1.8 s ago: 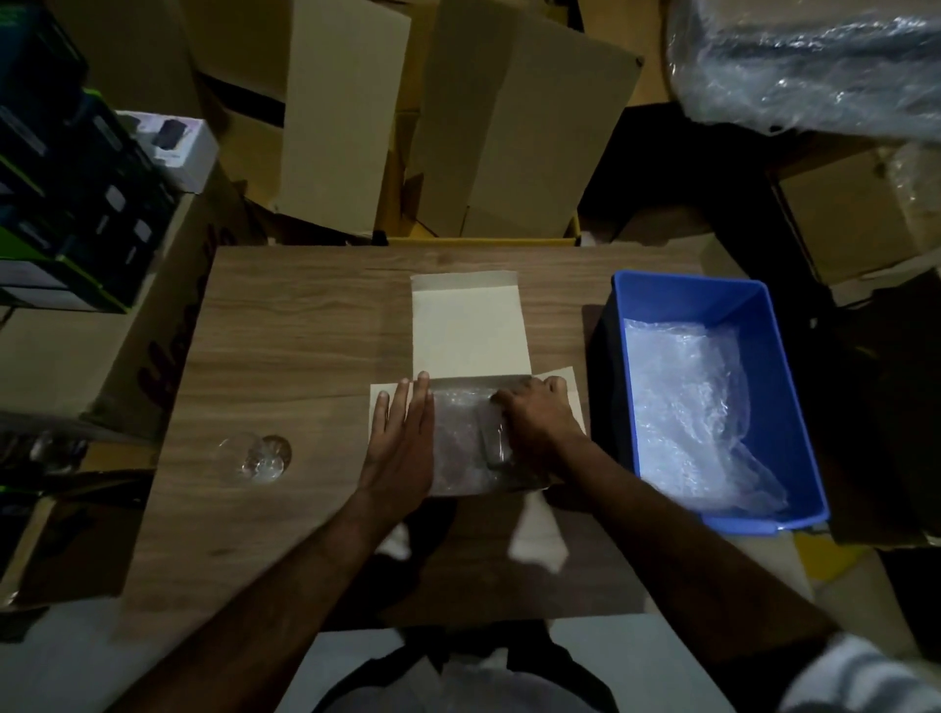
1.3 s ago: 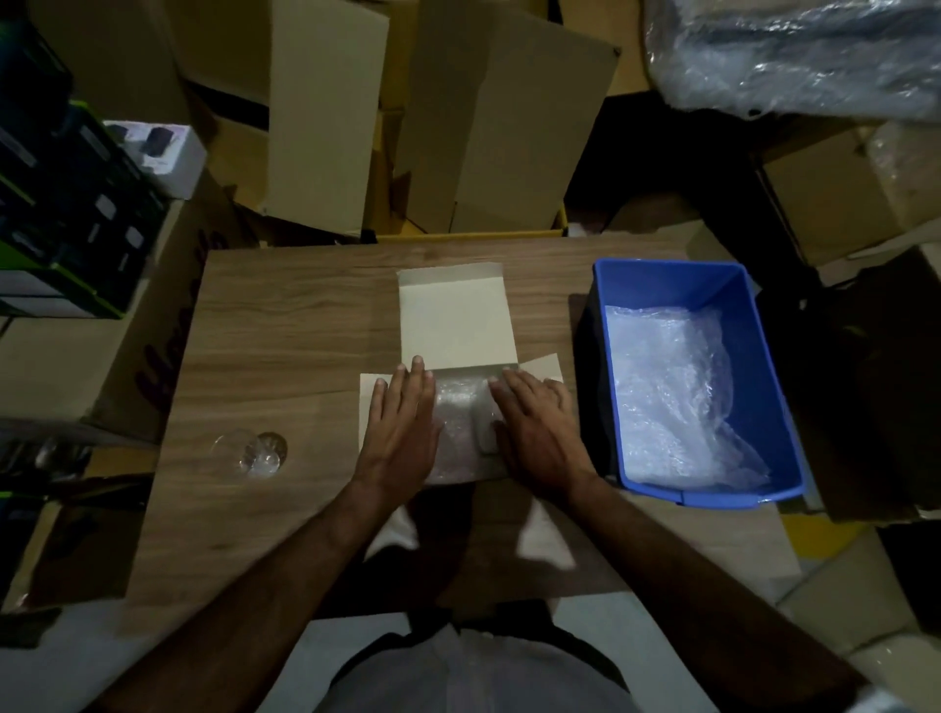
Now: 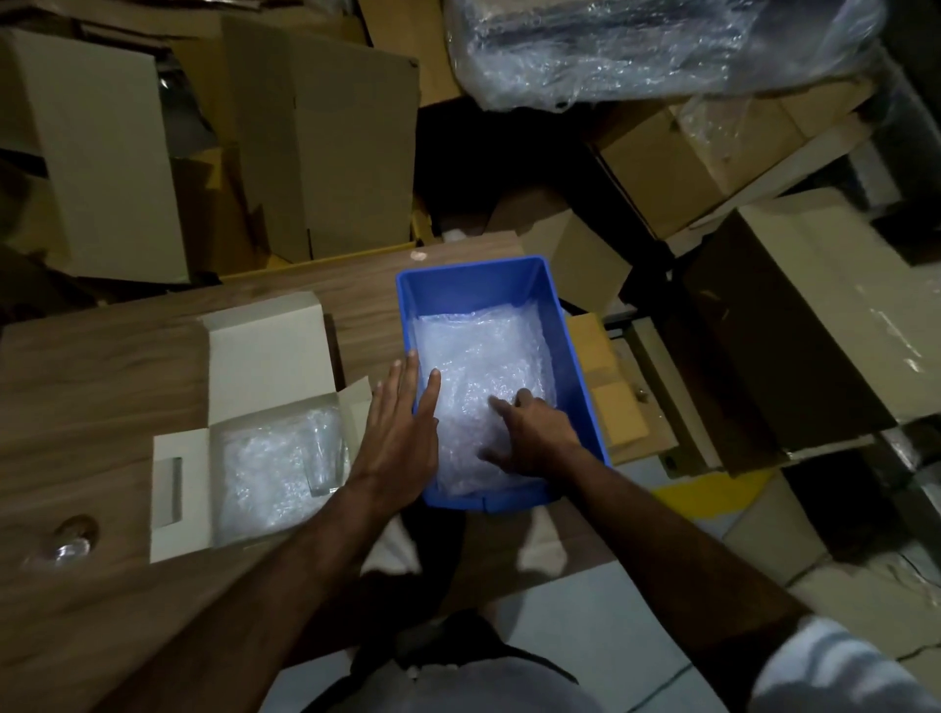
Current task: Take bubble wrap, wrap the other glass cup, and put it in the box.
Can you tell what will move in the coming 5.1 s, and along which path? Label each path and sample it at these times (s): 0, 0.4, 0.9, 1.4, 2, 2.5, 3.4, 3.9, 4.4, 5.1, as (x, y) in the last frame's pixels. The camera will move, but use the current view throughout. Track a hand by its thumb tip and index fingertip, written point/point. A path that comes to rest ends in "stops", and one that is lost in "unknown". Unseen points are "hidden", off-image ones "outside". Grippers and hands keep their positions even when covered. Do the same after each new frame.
bubble wrap sheet: (482, 385) (482, 385) (482, 385) (482, 385) (482, 385) (482, 385) (492, 372) (484, 362) (489, 367) (480, 382)
left hand: (427, 425)/(432, 370) (423, 428)/(431, 368) (425, 419)/(413, 374) (429, 416)/(410, 372) (429, 422)/(411, 372) (427, 420)/(411, 370) (438, 409)/(418, 361) (430, 416)/(413, 366) stops
right hand: (484, 450)/(494, 396) (473, 472)/(450, 423) (440, 418)/(451, 388) (436, 418)/(441, 379) (442, 390)/(434, 393) (457, 380)/(454, 380) (457, 384)/(442, 372) (455, 398)/(448, 372) (438, 378)/(445, 366) (461, 396)/(485, 360)

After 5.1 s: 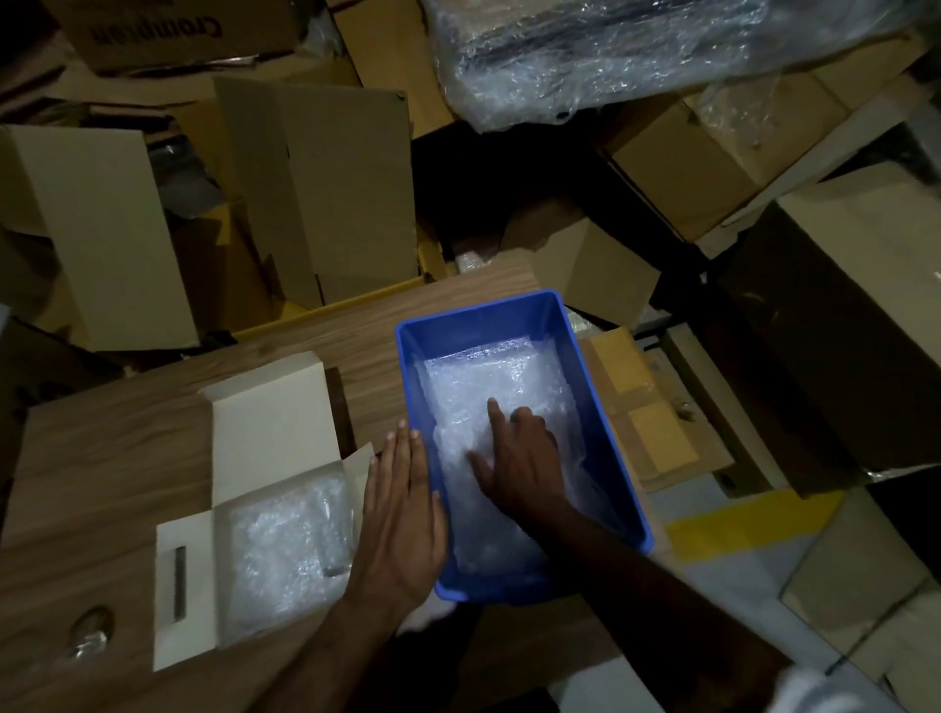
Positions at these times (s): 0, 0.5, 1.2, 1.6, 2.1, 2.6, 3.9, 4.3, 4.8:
bubble wrap sheet: (497, 434) (492, 454) (488, 482) (492, 480) (476, 487) (248, 537) (111, 618) (75, 524) (126, 606)
left hand: (432, 492)/(414, 435) (438, 491)/(416, 435) (443, 491)/(425, 423) (450, 448)/(416, 373) (436, 462)/(371, 380) (116, 461)/(105, 399) (24, 602)/(13, 564) outside/(21, 520) (50, 602)/(9, 513)
right hand: (476, 452)/(500, 408) (511, 452)/(490, 417) (527, 449)/(507, 408) (529, 443)/(521, 392) (505, 417)/(494, 375) (211, 460)/(210, 374) (122, 547)/(138, 526) (7, 487)/(117, 424) (156, 593)/(145, 469)

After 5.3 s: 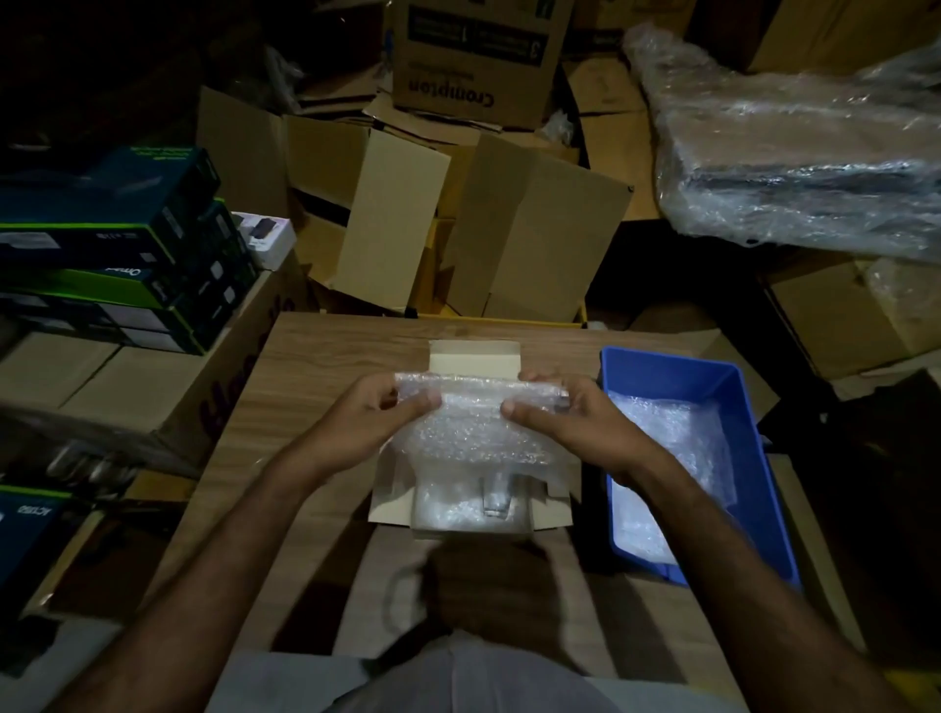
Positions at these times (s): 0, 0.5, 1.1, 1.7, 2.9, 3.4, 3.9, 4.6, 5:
clear glass cup: (282, 484) (282, 484) (282, 484) (282, 484) (282, 484) (282, 484) (316, 473) (316, 484) (369, 468)
bubble wrap sheet: (473, 429) (478, 443) (475, 428) (468, 451) (415, 452) (373, 456) (313, 456) (295, 461) (336, 456)
left hand: (436, 396)/(445, 399) (433, 416)/(442, 399) (442, 437)/(443, 432) (455, 447)/(456, 430) (397, 466)/(396, 416) (359, 461)/(373, 447) (310, 474)/(295, 438) (298, 489)/(289, 442) (357, 482)/(342, 423)
right hand: (507, 403)/(511, 399) (511, 436)/(520, 377) (510, 426)/(506, 414) (483, 446)/(491, 438) (428, 472)/(432, 440) (387, 471)/(386, 442) (350, 447)/(328, 435) (334, 465)/(314, 445) (363, 454)/(349, 442)

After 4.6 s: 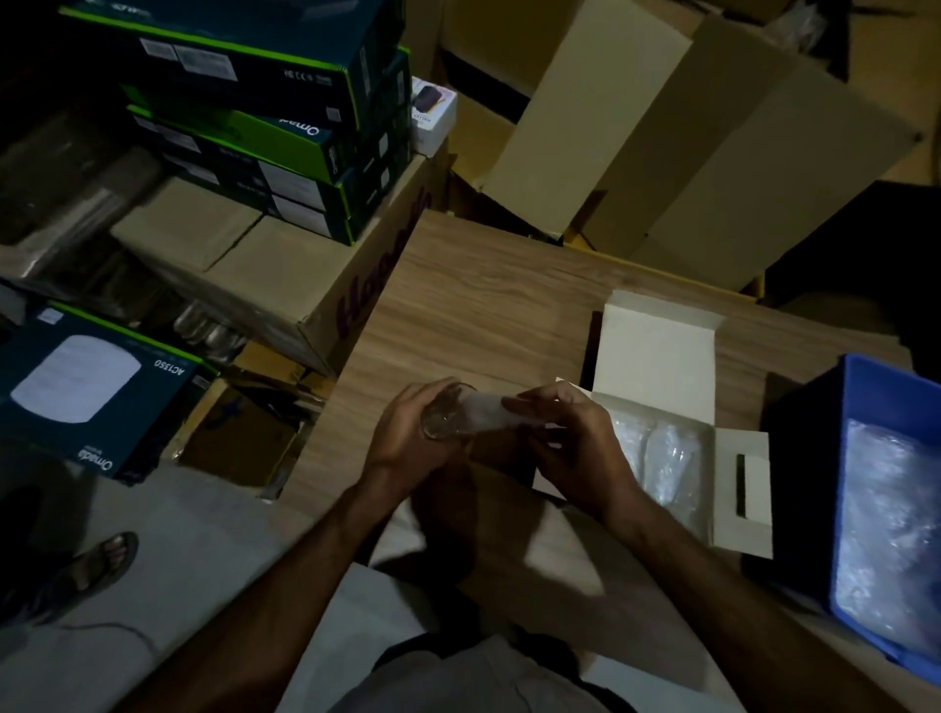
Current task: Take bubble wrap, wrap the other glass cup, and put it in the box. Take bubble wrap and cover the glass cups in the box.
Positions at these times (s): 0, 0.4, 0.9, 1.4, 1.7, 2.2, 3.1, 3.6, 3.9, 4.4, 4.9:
clear glass cup: (445, 415) (524, 422) (607, 441) (645, 469) (634, 464) (610, 444) (613, 457) (622, 457) (630, 462) stops
bubble wrap sheet: (485, 413) (548, 427) (626, 449) (667, 476) (653, 468) (616, 448) (614, 460) (621, 459) stops
left hand: (465, 435)/(458, 379) (555, 456)/(544, 383) (671, 495)/(642, 430) (702, 520)/(697, 455) (671, 510)/(687, 442) (624, 470)/(641, 445) (617, 490)/(623, 458) (630, 477)/(640, 450) (670, 479)/(672, 437) (913, 521)/(886, 457) (844, 502)/(863, 453)
right hand: (529, 430)/(510, 400) (587, 435)/(575, 419) (668, 465)/(669, 470) (739, 482)/(746, 461) (699, 484)/(699, 471) (646, 483)/(651, 471) (672, 491)/(668, 432) (687, 491)/(688, 439) (754, 496)/(771, 438) (905, 561)/outside (850, 575)/(872, 511)

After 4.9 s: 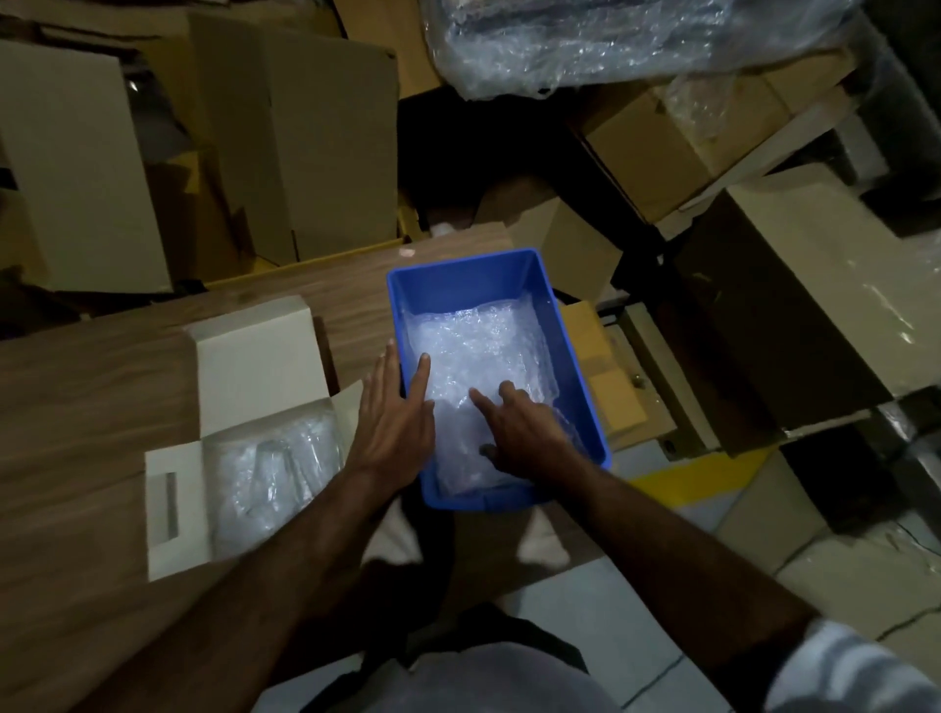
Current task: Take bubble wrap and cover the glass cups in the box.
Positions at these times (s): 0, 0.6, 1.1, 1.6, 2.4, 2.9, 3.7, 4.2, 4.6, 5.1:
bubble wrap sheet: (482, 379) (482, 379) (479, 389) (449, 396) (187, 411) (128, 448) (167, 471) (198, 479) (179, 475) (145, 496)
left hand: (425, 403)/(419, 355) (420, 404)/(406, 359) (419, 408)/(403, 357) (427, 368)/(418, 294) (98, 393)/(130, 369) (15, 400)/(59, 395) (46, 515)/(116, 495) (55, 493)/(100, 485) (46, 509)/(38, 493) outside/(35, 533)
right hand: (482, 448)/(477, 385) (439, 415)/(444, 384) (480, 401)/(468, 368) (507, 392)/(465, 356) (258, 392)/(220, 339) (225, 428)/(238, 394) (189, 449)/(202, 441) (256, 420)/(267, 387) (286, 414)/(284, 398) (235, 362)/(253, 378)

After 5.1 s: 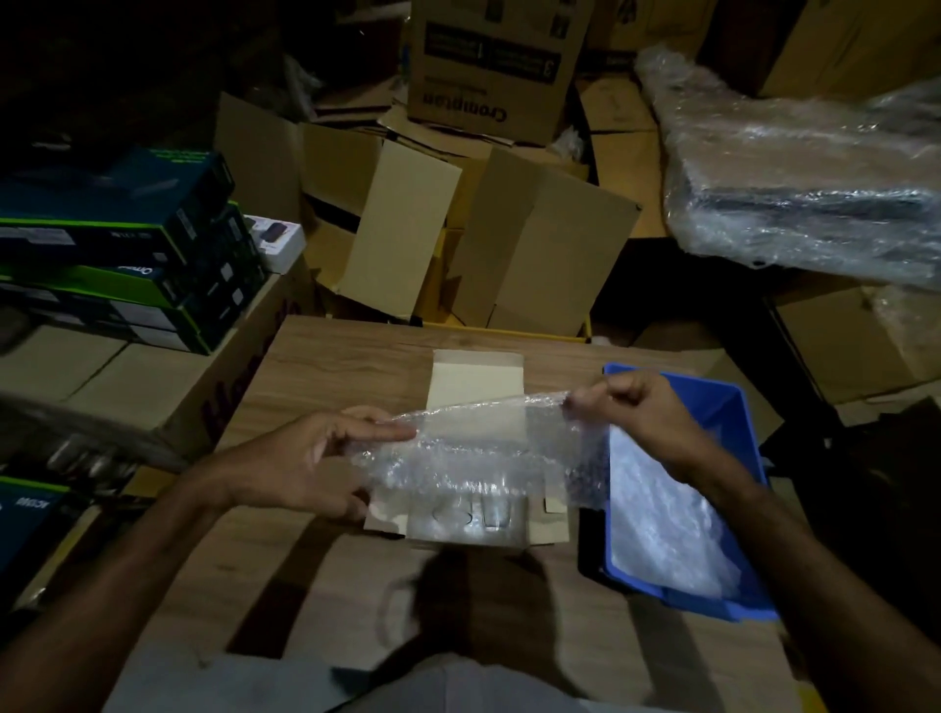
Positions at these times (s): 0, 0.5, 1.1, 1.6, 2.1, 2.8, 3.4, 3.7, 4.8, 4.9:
bubble wrap sheet: (485, 453) (502, 418) (481, 460) (476, 468) (477, 462) (479, 478) (479, 472) (483, 471) (445, 486) (435, 482)
left hand: (378, 517)/(414, 447) (473, 452)/(473, 446) (465, 438)/(439, 409) (459, 476)/(454, 401) (465, 478)/(455, 419) (449, 483)/(412, 402) (455, 485)/(454, 461) (445, 466)/(458, 455) (425, 458)/(432, 444) (427, 448)/(438, 441)
right hand: (578, 387)/(569, 403) (528, 363)/(527, 323) (510, 431)/(499, 425) (509, 475)/(513, 403) (499, 474)/(501, 433) (504, 485)/(551, 421) (506, 486)/(503, 465) (519, 459)/(518, 458) (472, 516)/(477, 499) (451, 518)/(456, 501)

